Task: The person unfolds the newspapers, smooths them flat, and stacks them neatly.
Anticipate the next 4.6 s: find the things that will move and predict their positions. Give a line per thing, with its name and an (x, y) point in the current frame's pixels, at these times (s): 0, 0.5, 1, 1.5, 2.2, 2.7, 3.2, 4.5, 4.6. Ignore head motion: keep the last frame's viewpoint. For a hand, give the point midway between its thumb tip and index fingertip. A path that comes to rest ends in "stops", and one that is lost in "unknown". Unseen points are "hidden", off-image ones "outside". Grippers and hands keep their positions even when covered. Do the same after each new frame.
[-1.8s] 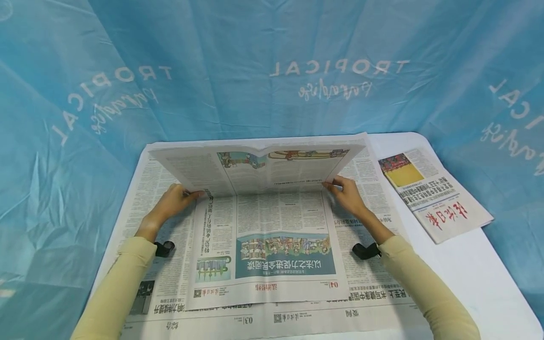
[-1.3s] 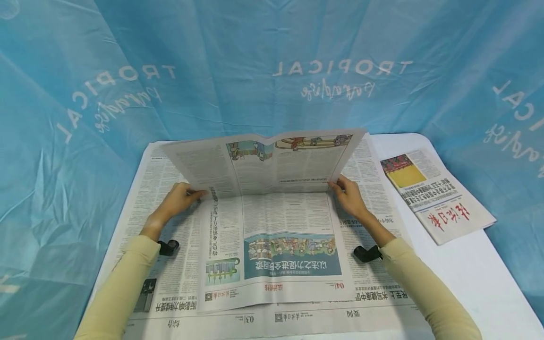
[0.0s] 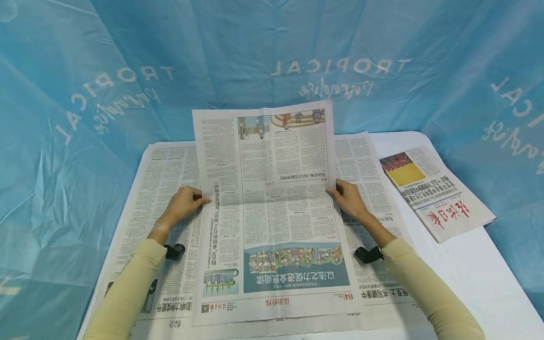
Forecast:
left hand: (210, 202) (208, 204) (208, 204) (208, 207) (209, 205) (210, 207) (229, 195) (313, 185) (314, 185)
right hand: (329, 190) (333, 194) (333, 196) (334, 200) (337, 227) (342, 244) stops

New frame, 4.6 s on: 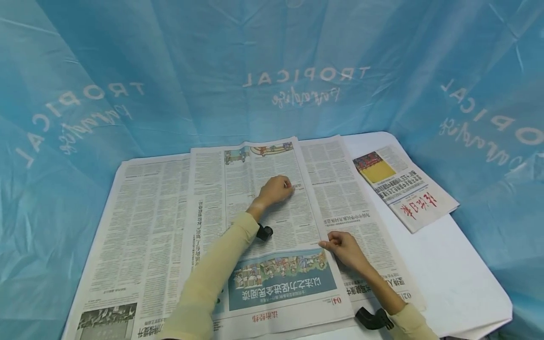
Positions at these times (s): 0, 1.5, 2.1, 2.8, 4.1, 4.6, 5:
left hand: (293, 189) (304, 187) (303, 186) (301, 186) (254, 187) (223, 184) (203, 205)
right hand: (324, 246) (322, 245) (326, 234) (319, 216) stops

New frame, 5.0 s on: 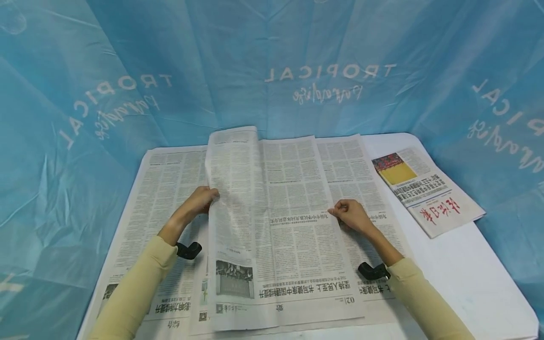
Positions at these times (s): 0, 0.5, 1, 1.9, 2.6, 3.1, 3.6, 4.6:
newspaper with teal cartoon illustration: (268, 215) (267, 215) (261, 216) (250, 218) (250, 218) (256, 218) stops
left hand: (221, 195) (219, 206) (199, 213) (155, 224) (132, 225) (130, 227) stops
right hand: (332, 213) (331, 207) (338, 208) (364, 208) (379, 210) (386, 210) stops

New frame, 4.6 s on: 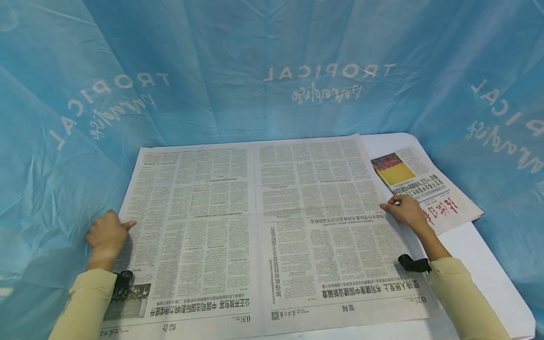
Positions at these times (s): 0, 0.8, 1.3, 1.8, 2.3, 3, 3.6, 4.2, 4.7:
newspaper with red masthead and yellow photo: (422, 189) (422, 189) (422, 189) (422, 189) (422, 189) (423, 189) (423, 190) (414, 200) (389, 208)
left hand: (125, 225) (124, 222) (145, 218) (187, 207) (232, 207) (288, 210) (324, 213) (336, 215) (337, 215)
right hand: (387, 207) (389, 210) (389, 212) (389, 213) (389, 213) (410, 211) (419, 219) (404, 231) (374, 241)

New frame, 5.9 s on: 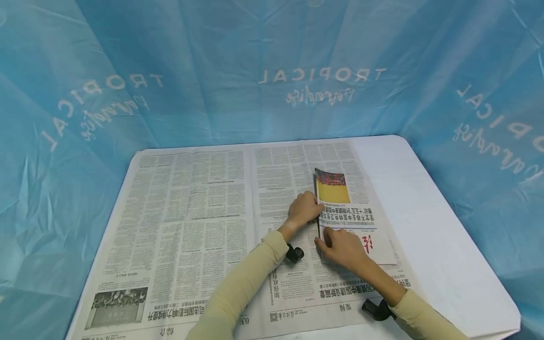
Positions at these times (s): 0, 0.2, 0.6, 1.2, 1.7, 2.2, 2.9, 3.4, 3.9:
newspaper with red masthead and yellow photo: (352, 215) (348, 213) (337, 213) (309, 214) (282, 219) (275, 224) (276, 226) (275, 232) (276, 234)
left hand: (318, 209) (315, 209) (306, 209) (280, 209) (254, 216) (241, 204) (251, 189) (252, 192) (255, 195)
right hand: (324, 243) (322, 242) (324, 235) (318, 233) (312, 235) (306, 238) (307, 242) (309, 246) (309, 248)

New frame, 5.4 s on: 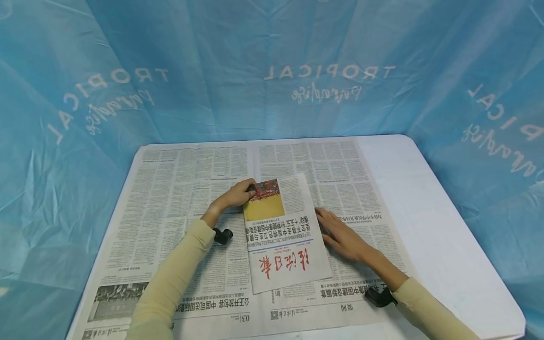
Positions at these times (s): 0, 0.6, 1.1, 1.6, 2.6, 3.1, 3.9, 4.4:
newspaper with red masthead and yellow photo: (282, 230) (282, 232) (285, 233) (282, 228) (275, 238) (270, 241) (262, 241) (264, 241)
left hand: (258, 192) (261, 190) (283, 186) (267, 184) (245, 192) (241, 201) (231, 204) (231, 205)
right hand: (318, 225) (306, 230) (307, 231) (307, 231) (316, 231) (318, 231) (322, 232) (325, 234)

